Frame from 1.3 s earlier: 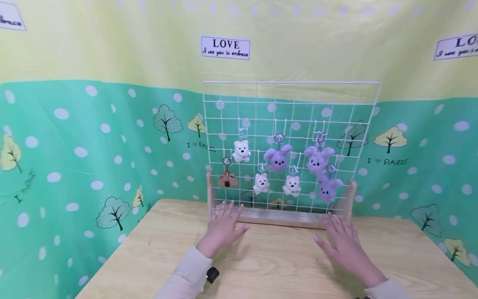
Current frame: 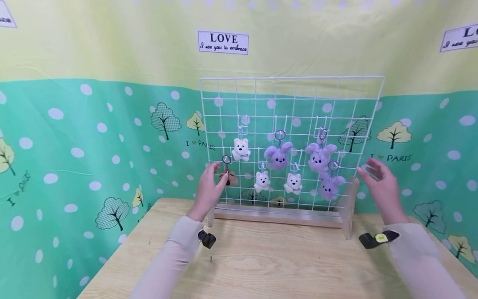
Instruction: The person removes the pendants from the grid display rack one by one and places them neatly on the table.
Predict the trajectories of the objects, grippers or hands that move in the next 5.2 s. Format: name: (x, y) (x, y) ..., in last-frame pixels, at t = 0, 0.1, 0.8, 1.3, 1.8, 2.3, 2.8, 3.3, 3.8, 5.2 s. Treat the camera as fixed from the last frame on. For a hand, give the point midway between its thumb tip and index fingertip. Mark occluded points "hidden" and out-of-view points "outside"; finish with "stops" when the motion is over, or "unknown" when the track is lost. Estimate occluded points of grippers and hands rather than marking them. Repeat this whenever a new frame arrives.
brown capybara plush pendant: (231, 179) (231, 179) (231, 179) (231, 179) (232, 179) (233, 178) (230, 180) (228, 185) (225, 201) (222, 245)
left hand: (220, 169) (219, 167) (216, 163) (220, 162) (223, 162) (225, 163) (223, 163) (223, 169) (220, 184) (217, 228)
right hand: (365, 162) (366, 160) (356, 161) stops

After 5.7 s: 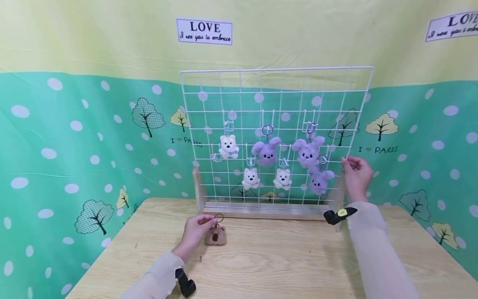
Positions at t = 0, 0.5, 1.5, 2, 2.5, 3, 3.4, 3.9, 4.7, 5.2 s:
white bear plush pendant: (228, 147) (228, 147) (228, 147) (228, 147) (228, 147) (228, 146) (228, 146) (230, 147) (229, 152) (232, 178)
left hand: (212, 222) (215, 219) (216, 203) (208, 167) (213, 138) (221, 127) (224, 127) (225, 128) (224, 133) (227, 160)

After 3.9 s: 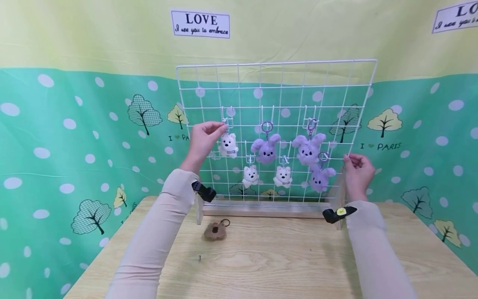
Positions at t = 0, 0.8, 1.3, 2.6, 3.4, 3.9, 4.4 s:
white bear plush pendant: (229, 145) (227, 150) (231, 177) (237, 245) (238, 237) (237, 233) (237, 231)
left hand: (223, 125) (222, 131) (225, 158) (233, 232) (236, 221) (235, 216) (232, 215)

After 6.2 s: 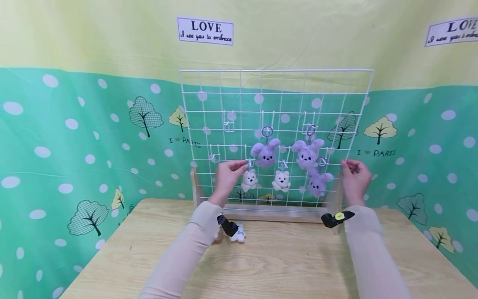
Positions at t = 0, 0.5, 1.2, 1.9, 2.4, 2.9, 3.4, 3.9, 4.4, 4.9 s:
white bear plush pendant: (249, 180) (253, 180) (250, 181) (252, 191) (255, 214) (257, 237) (259, 242) (258, 239) (258, 236) (258, 234)
left hand: (245, 165) (248, 164) (246, 165) (247, 175) (252, 200) (254, 223) (257, 228) (256, 221) (256, 217) (257, 215)

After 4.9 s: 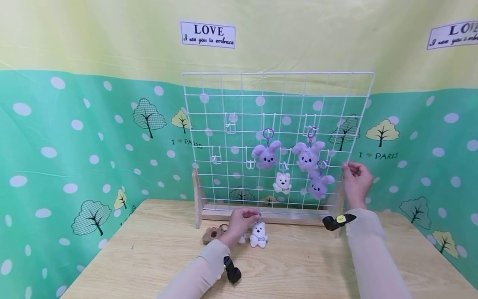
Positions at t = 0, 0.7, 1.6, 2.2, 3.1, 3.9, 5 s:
purple bunny plush pendant: (267, 156) (267, 156) (267, 156) (269, 156) (269, 156) (276, 181) (272, 253)
left hand: (257, 216) (257, 207) (261, 144) (263, 134) (263, 133) (269, 158) (267, 234)

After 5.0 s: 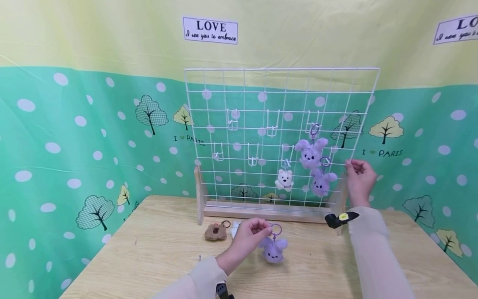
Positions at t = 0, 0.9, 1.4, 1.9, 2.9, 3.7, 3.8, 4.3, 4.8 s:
purple bunny plush pendant: (273, 250) (278, 239) stops
white bear plush pendant: (284, 180) (284, 180) (284, 180) (285, 182) (288, 181) (289, 184) (290, 186) (289, 197) (268, 239)
left hand: (269, 231) (276, 219) (275, 189) (282, 169) (286, 166) (286, 169) (288, 170) (286, 180) (266, 219)

